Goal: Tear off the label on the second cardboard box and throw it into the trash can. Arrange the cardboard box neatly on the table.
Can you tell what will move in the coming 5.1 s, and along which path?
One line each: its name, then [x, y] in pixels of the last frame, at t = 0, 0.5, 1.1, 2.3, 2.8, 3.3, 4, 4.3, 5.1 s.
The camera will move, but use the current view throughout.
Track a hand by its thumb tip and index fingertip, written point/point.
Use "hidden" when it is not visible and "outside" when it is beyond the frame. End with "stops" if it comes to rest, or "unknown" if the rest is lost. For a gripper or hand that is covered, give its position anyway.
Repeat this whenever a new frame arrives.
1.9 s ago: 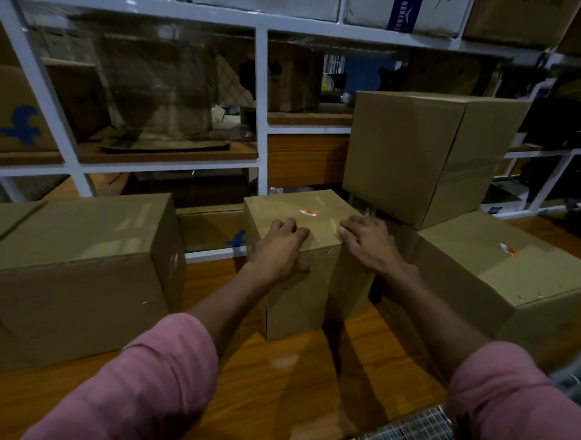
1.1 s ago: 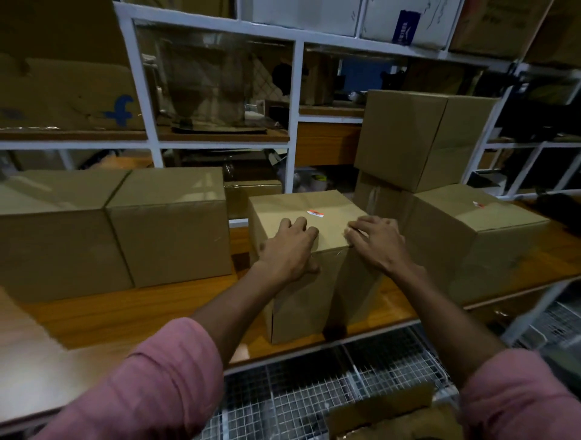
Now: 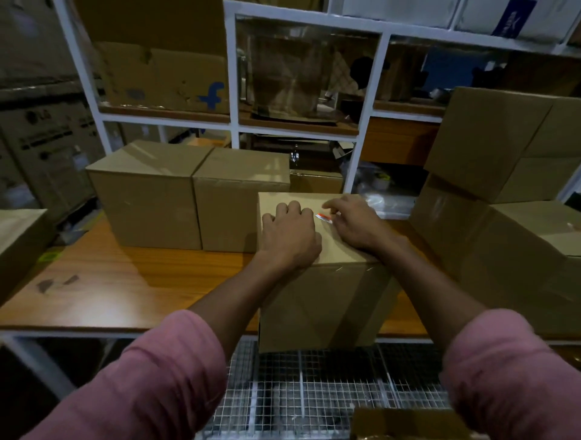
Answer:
small cardboard box: [322, 270] [321, 266] [324, 266] [320, 265] [325, 259] stops
red and white label: [324, 218] [323, 216] [322, 216] [337, 210] [437, 243] [448, 406] outside outside outside
left hand: [316, 231]/[307, 218] [312, 225]/[303, 217] [312, 225]/[303, 214] [318, 223]/[317, 213] [429, 273]/[428, 243] outside outside outside [446, 351]/[442, 318]
right hand: [334, 217]/[324, 208] [331, 212]/[317, 211] [323, 211]/[316, 212] [337, 200]/[336, 211] [446, 246]/[441, 249] outside outside outside [448, 327]/[443, 322]

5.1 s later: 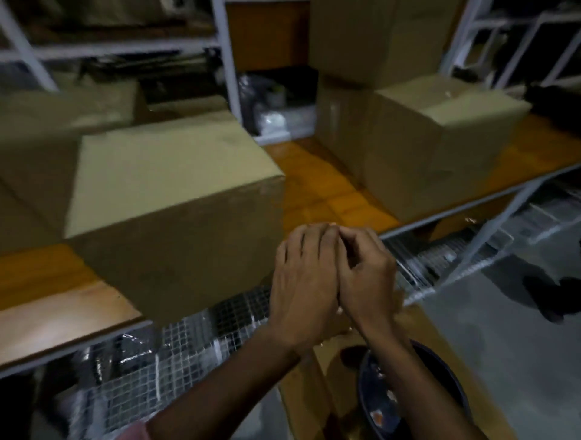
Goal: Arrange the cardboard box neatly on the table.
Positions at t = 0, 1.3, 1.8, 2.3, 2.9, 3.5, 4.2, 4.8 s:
left hand: [339, 264]/[330, 232] [139, 164]/[134, 169] [135, 169]/[134, 167] [137, 170]/[134, 166] [141, 171]/[136, 167] [135, 168]/[137, 173] [134, 170]/[136, 172] [140, 177]/[144, 175]
right hand: [337, 239]/[332, 235] [157, 164]/[160, 162] [158, 166]/[154, 166] [152, 169]/[155, 166] [162, 173]/[154, 164] [154, 164]/[180, 178] [156, 173]/[155, 170] [165, 175]/[171, 167]

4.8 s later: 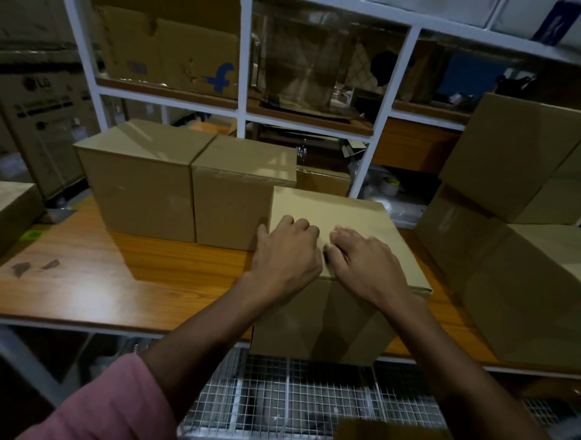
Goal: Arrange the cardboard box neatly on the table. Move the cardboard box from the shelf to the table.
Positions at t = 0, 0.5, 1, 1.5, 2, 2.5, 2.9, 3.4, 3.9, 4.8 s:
small cardboard box: [334, 278] [376, 286] [363, 246] [347, 213] [339, 200] [338, 198] [336, 200] [340, 179] stops
plain cardboard box: [519, 159] [519, 159] [519, 159] [519, 159] [519, 159] [519, 159] [519, 159] [519, 159] [519, 159] [529, 165]
left hand: [317, 240]/[312, 236] [361, 245]/[355, 240] [343, 215]/[339, 213] [290, 178]/[281, 174] [295, 177]/[279, 173] [301, 184]/[280, 172] [317, 176]/[296, 167] [485, 269]/[478, 245] [503, 273]/[494, 245] [465, 192]/[451, 165]
right hand: [331, 243]/[329, 235] [377, 247]/[372, 240] [365, 211]/[360, 210] [349, 184]/[346, 183] [340, 173]/[339, 177] [338, 171]/[334, 173] [354, 172]/[352, 167] [505, 224]/[505, 219] [538, 257]/[541, 251] [514, 192]/[558, 191]

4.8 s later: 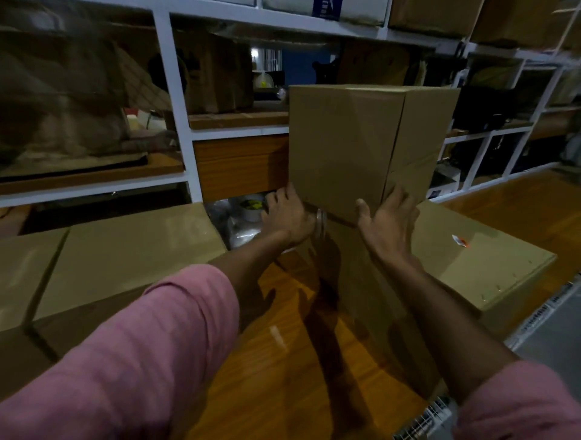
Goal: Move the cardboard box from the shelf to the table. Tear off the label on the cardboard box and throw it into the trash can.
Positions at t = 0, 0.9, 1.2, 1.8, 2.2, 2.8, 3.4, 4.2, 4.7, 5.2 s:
plain cardboard box: [368, 150] [349, 148] [310, 134] [141, 108] outside outside outside outside outside outside
left hand: [315, 214]/[288, 183] [304, 170]/[260, 148] [263, 185]/[184, 151] unknown
right hand: [361, 200]/[401, 184] [365, 202]/[413, 175] [348, 212]/[406, 170] [4, 399]/[211, 200] unknown

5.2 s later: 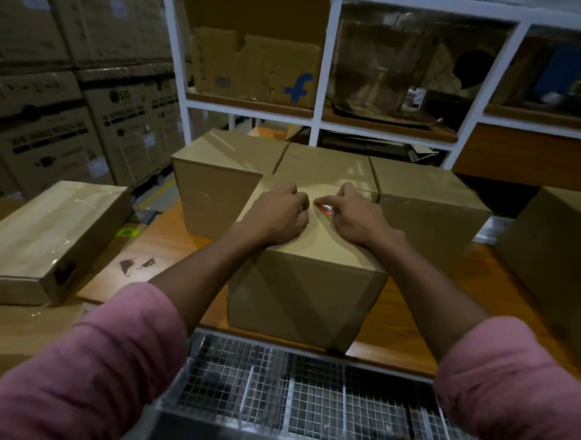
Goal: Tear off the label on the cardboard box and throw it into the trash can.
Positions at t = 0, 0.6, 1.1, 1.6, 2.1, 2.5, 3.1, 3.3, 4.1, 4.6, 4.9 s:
plain cardboard box: [307, 261] [322, 264] [319, 262] [315, 262] [312, 262] [313, 261] [269, 255] stops
red and white label: [327, 209] [327, 209] [323, 208] [325, 208] [328, 205] [336, 195] [454, 264] [535, 391] outside outside hidden
left hand: [305, 209]/[304, 207] [308, 209]/[304, 206] [308, 211]/[303, 208] [315, 212]/[305, 208] [324, 220]/[308, 213] [322, 215]/[306, 225] [439, 266]/[430, 232] [518, 392]/[513, 352] outside outside outside
right hand: [332, 208]/[315, 196] [335, 206]/[325, 207] [325, 207]/[327, 207] [328, 211]/[328, 210] [334, 195]/[335, 202] [343, 189]/[341, 195] [471, 260]/[465, 262] [557, 397]/[549, 399] outside outside outside

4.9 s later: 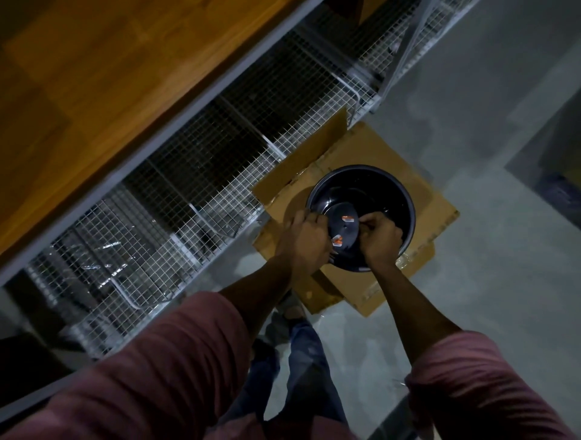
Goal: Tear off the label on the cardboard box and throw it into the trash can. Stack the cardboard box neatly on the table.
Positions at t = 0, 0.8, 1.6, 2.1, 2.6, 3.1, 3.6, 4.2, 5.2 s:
left hand: [328, 239]/[321, 215] [255, 193]/[235, 164] unknown
right hand: [366, 228]/[361, 223] [264, 186]/[261, 176] unknown

